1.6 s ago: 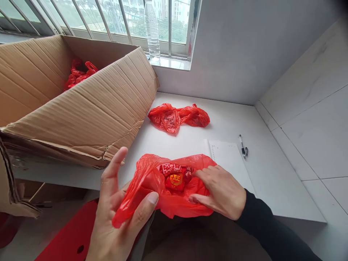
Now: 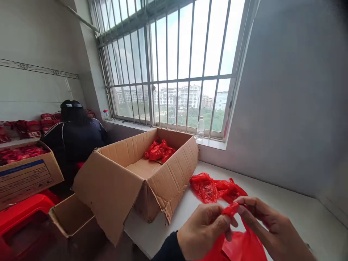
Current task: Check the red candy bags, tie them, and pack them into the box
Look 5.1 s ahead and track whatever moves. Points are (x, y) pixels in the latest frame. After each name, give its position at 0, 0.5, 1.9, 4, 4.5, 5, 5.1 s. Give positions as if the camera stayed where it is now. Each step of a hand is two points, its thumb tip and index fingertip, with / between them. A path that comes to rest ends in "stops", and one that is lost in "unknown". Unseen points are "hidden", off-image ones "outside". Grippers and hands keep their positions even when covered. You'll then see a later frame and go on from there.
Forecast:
red plastic candy bag: (237, 243) (220, 237) (214, 253) (173, 149) hidden hidden hidden
right hand: (239, 209)/(234, 203) (218, 210)/(213, 198) (238, 231)/(238, 235) unknown

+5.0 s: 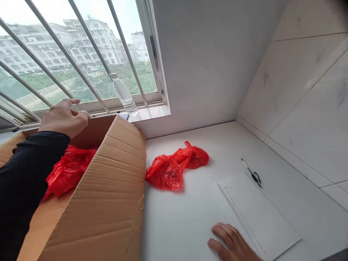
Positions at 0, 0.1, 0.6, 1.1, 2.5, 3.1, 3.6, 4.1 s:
red plastic candy bag: (165, 173) (165, 173) (180, 182) outside outside outside outside outside
left hand: (88, 110)/(79, 102) (115, 105)/(110, 98) (176, 178)/(170, 174) outside/(205, 251) outside outside outside outside
right hand: (223, 247)/(212, 244) (230, 254)/(212, 245) (233, 260)/(220, 254) (229, 250)/(221, 240) (236, 225)/(235, 227) (231, 250)/(213, 238) outside outside

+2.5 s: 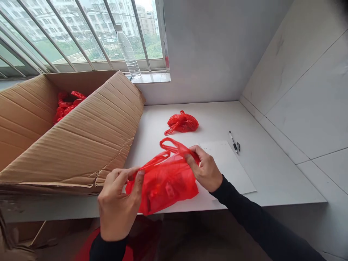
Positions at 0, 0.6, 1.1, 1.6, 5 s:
red plastic candy bag: (165, 183) (161, 186) (154, 192) (158, 195) (169, 204)
left hand: (143, 174)/(142, 170) (140, 174)/(135, 183) (139, 186)/(128, 188) (132, 191)/(128, 190) (137, 216)/(137, 186)
right hand: (186, 155)/(187, 159) (179, 171)/(168, 162) (176, 182)/(172, 188) (173, 221)/(170, 217) (195, 193)/(191, 191)

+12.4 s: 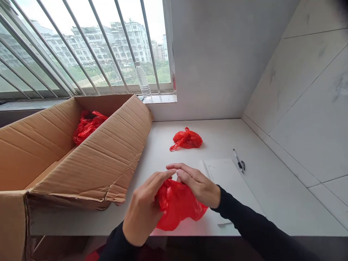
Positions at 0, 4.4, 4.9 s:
red plastic candy bag: (178, 204) (55, 153) (55, 153)

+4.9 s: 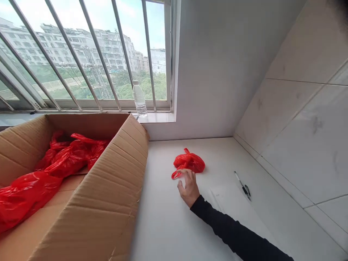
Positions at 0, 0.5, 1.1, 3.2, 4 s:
red plastic candy bag: (189, 162) (181, 198) (213, 258) outside outside
right hand: (181, 182)/(176, 173) (194, 189)/(190, 187) (220, 239)/(212, 225) outside outside

